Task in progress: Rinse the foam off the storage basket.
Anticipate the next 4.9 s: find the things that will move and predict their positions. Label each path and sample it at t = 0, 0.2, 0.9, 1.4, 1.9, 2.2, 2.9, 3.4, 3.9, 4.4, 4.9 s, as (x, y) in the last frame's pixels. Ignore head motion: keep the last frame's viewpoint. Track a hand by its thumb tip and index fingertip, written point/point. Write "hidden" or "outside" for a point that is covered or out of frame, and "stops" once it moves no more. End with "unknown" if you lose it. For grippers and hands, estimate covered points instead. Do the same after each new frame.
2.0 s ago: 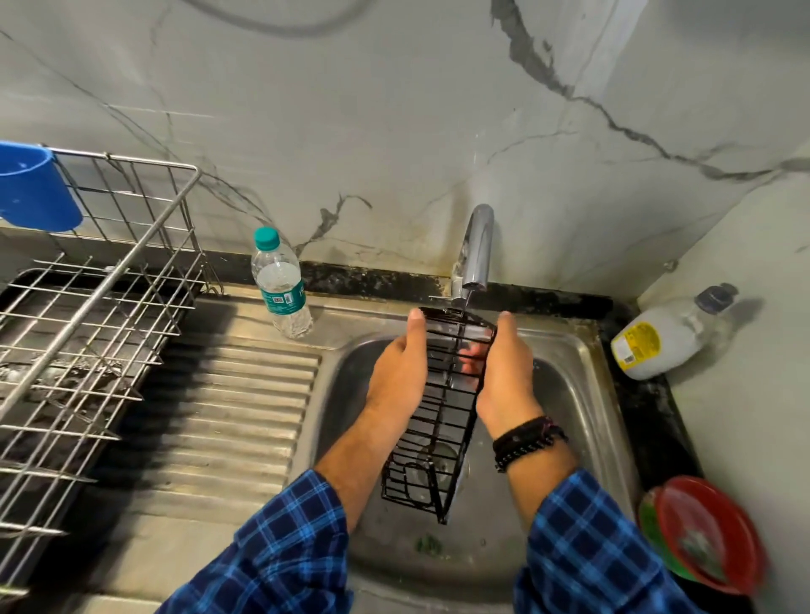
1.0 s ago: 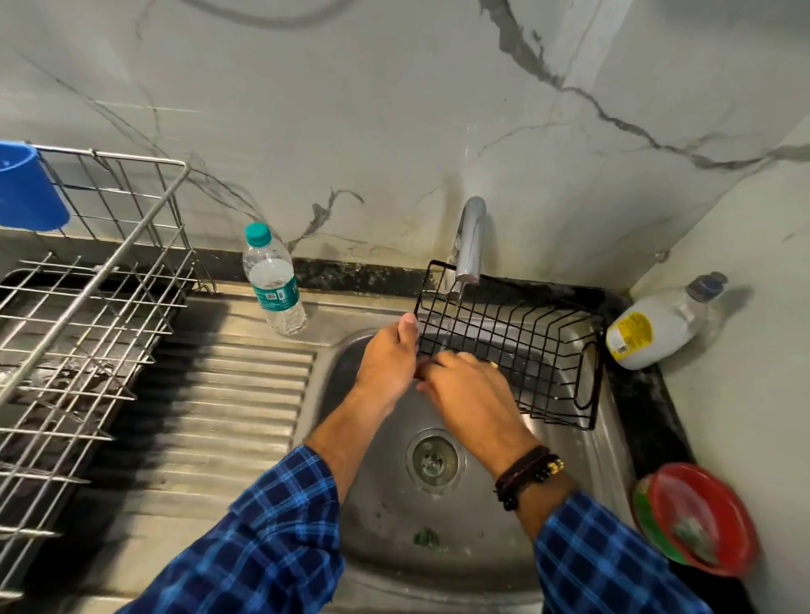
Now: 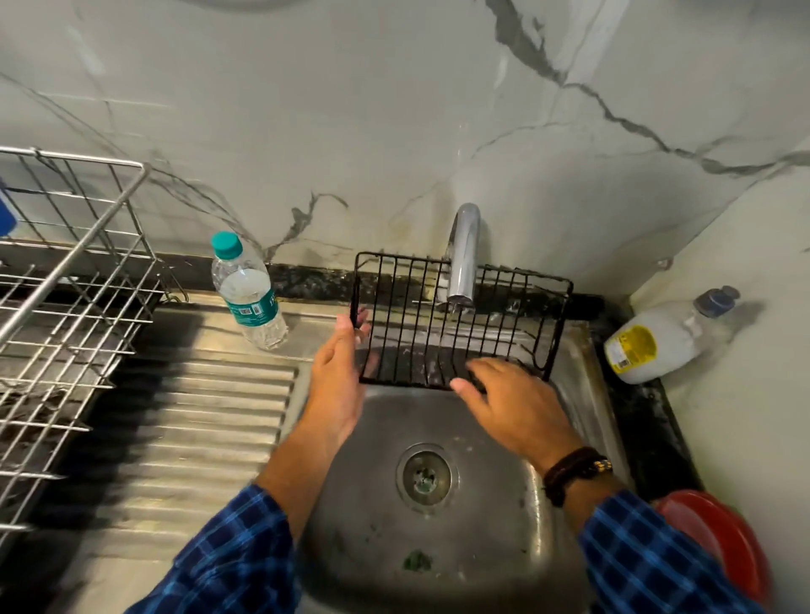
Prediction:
black wire storage basket: (458, 323) (464, 369) (460, 386) (438, 391) (389, 385) (402, 395) (507, 417) (507, 420) (462, 421) (460, 443) (415, 400)
left hand: (346, 315)/(370, 314) (352, 347)/(380, 356) (341, 373)/(371, 387) (324, 386)/(346, 398) (262, 387)/(290, 402) (291, 386)/(321, 412) (402, 383)/(424, 426) (400, 389)/(416, 417) (359, 392)/(382, 424) (346, 410)/(374, 452) (305, 393)/(338, 415)
right hand: (457, 375)/(466, 372) (457, 373)/(469, 390) (413, 365)/(403, 369) (449, 394)/(470, 367) (432, 358)/(428, 364) (424, 397)/(427, 384) (425, 364)/(410, 368) (423, 358)/(416, 367) (505, 361)/(511, 368) (488, 357)/(500, 382) (499, 360)/(511, 325)

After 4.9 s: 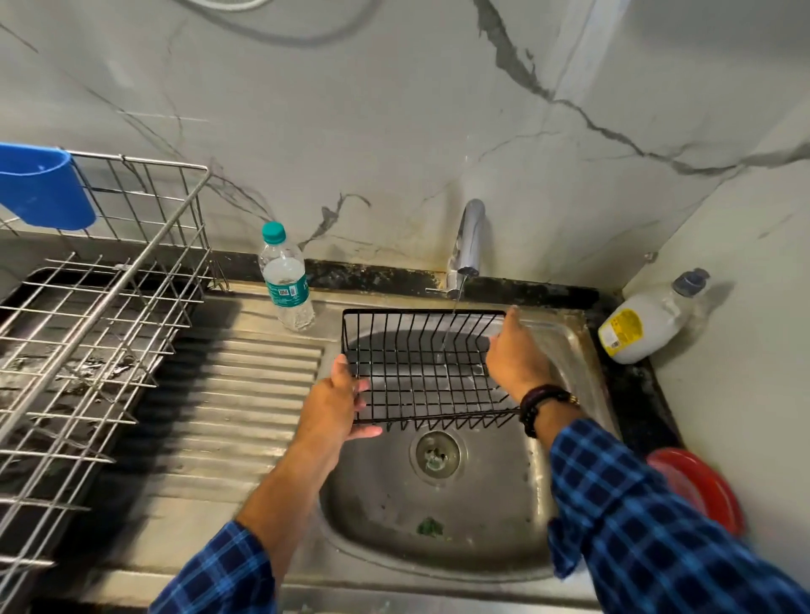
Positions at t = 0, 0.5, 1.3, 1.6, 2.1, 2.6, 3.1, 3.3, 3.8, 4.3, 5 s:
black wire storage basket: (430, 367) (394, 369) (418, 344) (427, 347) (437, 345) (442, 344) (444, 349) (462, 345) (517, 335) (537, 347) (455, 310)
left hand: (338, 355)/(365, 375) (308, 351)/(326, 366) (335, 336)/(361, 343) (338, 344)/(367, 349) (351, 348)/(379, 352) (356, 341)/(384, 345) (354, 344)/(384, 348) (363, 343)/(397, 349) (414, 327)/(443, 357) (422, 319)/(442, 357) (395, 316)/(401, 319)
right hand: (503, 336)/(514, 307) (465, 382)/(462, 360) (443, 359)/(446, 317) (455, 353)/(446, 350) (465, 355)/(439, 344) (434, 358)/(410, 346) (414, 360)/(435, 389) (418, 361)/(414, 373) (486, 340)/(441, 306) (463, 357)/(453, 363) (498, 368)/(477, 344)

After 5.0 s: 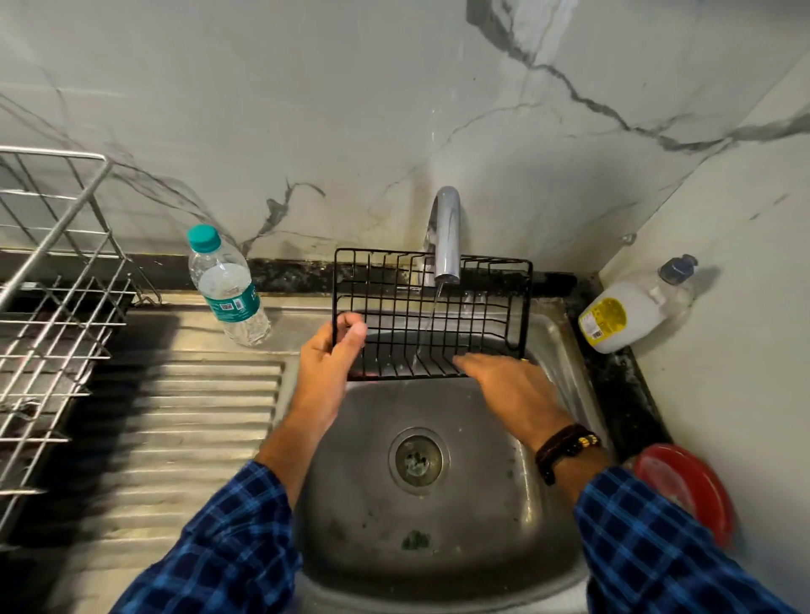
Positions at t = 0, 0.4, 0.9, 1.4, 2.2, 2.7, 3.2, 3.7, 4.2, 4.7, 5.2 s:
black wire storage basket: (430, 314) (424, 307) (421, 297) (428, 341) (494, 396) (514, 389) (500, 385) (481, 369) (420, 382) (420, 372) (418, 382)
left hand: (362, 327)/(369, 329) (324, 345)/(340, 346) (346, 334)/(335, 328) (333, 358)/(324, 342) (379, 377)/(389, 395) (396, 354)/(413, 367) (397, 352)/(418, 358) (395, 393)/(411, 391) (362, 428)/(377, 423) (389, 413)/(398, 416) (388, 394)/(400, 416)
right hand: (480, 374)/(455, 348) (463, 364)/(440, 325) (403, 382)/(378, 344) (470, 376)/(473, 360) (515, 431)/(514, 426) (526, 463)/(515, 459) (584, 474)/(651, 413) (532, 402)/(514, 402) (466, 343)/(453, 370) (469, 324)/(460, 347) (460, 294)/(453, 282)

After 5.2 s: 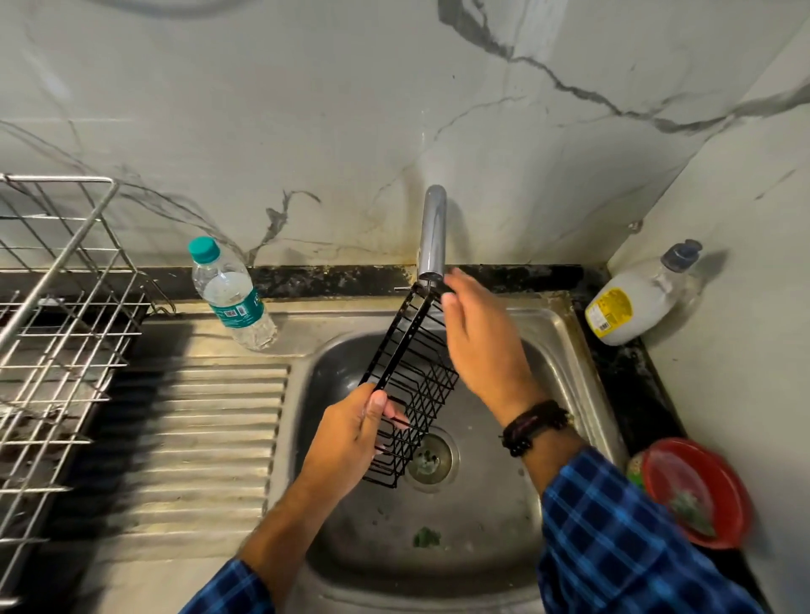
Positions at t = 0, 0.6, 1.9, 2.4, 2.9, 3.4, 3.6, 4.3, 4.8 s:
black wire storage basket: (411, 380) (402, 426) (467, 368) (445, 368) (448, 376) (424, 377) (417, 376) (426, 361) (446, 375)
left hand: (382, 392)/(396, 414) (410, 362)/(420, 388) (400, 308)/(414, 333) (405, 290)/(407, 328) (422, 278)/(427, 314) (399, 312)/(395, 344) (435, 313)/(418, 345) (365, 268)/(365, 307) (406, 287)/(397, 329)
right hand: (449, 291)/(444, 280) (423, 357)/(412, 341) (462, 306)/(486, 337) (493, 293)/(470, 321) (436, 289)/(461, 315) (478, 294)/(463, 321) (462, 286)/(455, 320) (488, 297)/(490, 332) (489, 280)/(484, 316)

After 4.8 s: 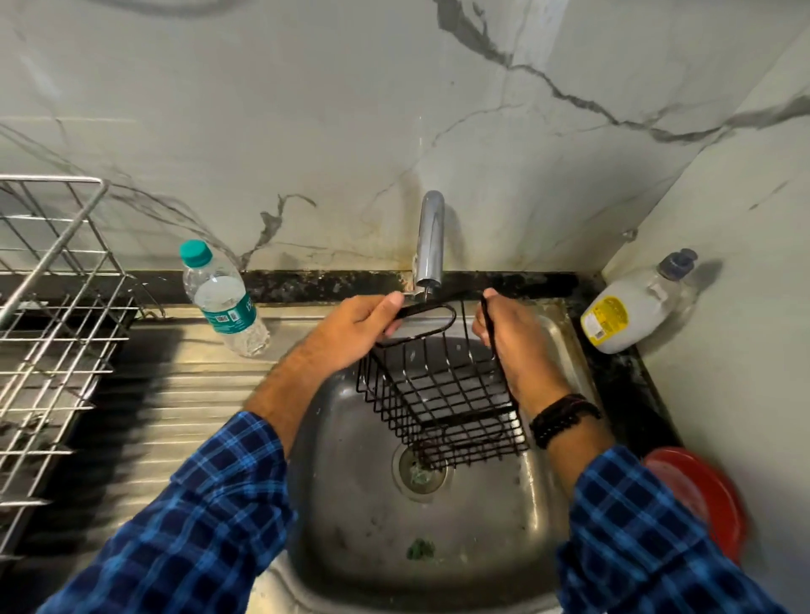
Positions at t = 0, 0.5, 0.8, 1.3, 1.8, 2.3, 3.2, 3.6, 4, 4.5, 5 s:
black wire storage basket: (443, 384) (417, 395) (419, 375) (425, 363) (431, 360) (435, 371) (472, 376) (447, 394) (440, 384) (439, 393) (443, 421)
left hand: (403, 293)/(393, 336) (407, 301)/(405, 337) (362, 315)/(380, 362) (402, 306)/(387, 330) (334, 320)/(336, 329) (368, 395)/(367, 374) (385, 370)/(392, 353) (363, 393)/(368, 381) (348, 373)/(357, 365) (341, 393)/(354, 365) (332, 414)/(348, 393)
right hand: (487, 287)/(482, 323) (414, 319)/(423, 341) (458, 285)/(476, 326) (461, 304)/(452, 323) (463, 332)/(475, 340) (426, 369)/(425, 367) (380, 331)/(378, 348) (482, 344)/(473, 341) (477, 378)/(481, 369) (550, 402)/(550, 373) (562, 421)/(544, 421)

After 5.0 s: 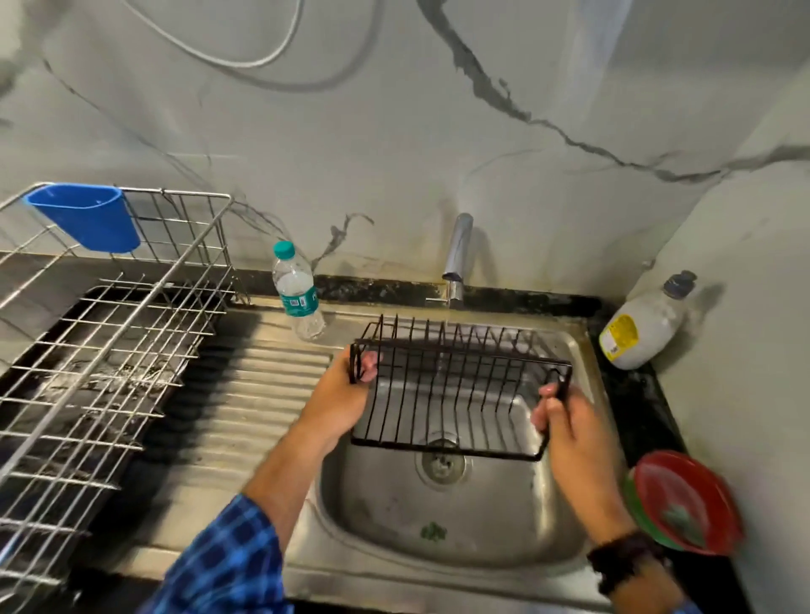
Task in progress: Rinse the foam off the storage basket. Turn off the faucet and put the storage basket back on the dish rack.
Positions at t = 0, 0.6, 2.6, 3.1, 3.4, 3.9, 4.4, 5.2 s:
black wire storage basket: (456, 390) (447, 418) (464, 425) (366, 403) (201, 399) outside outside outside
left hand: (369, 376)/(383, 360) (363, 390)/(357, 369) (367, 325)/(388, 350) (231, 316)/(274, 324) (24, 308)/(66, 327) outside outside outside
right hand: (556, 401)/(540, 399) (554, 405)/(534, 406) (586, 388)/(562, 410) (508, 393)/(482, 413) (399, 375)/(354, 419) outside outside (52, 392)/(47, 399)

